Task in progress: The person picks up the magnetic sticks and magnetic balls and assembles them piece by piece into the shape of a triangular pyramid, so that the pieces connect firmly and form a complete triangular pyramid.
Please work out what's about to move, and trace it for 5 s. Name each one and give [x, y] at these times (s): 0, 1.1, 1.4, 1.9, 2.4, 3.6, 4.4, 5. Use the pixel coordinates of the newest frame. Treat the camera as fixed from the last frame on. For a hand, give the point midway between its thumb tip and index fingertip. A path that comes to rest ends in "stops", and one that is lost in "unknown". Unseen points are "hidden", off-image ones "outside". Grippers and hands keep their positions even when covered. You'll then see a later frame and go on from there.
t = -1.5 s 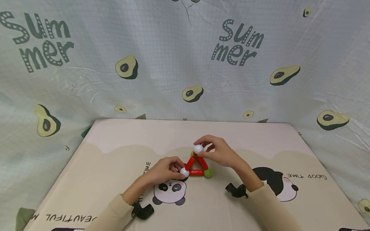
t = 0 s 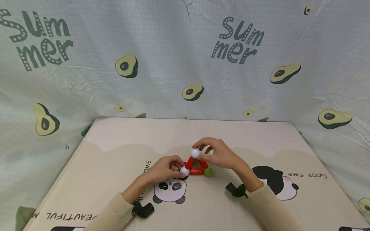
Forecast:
left hand: [182, 171] [182, 171] [182, 171] [182, 171] [183, 170] [183, 167] [178, 159] unknown
right hand: [192, 153] [194, 156] [193, 156] [196, 157] [196, 156] [196, 153] [198, 148] unknown

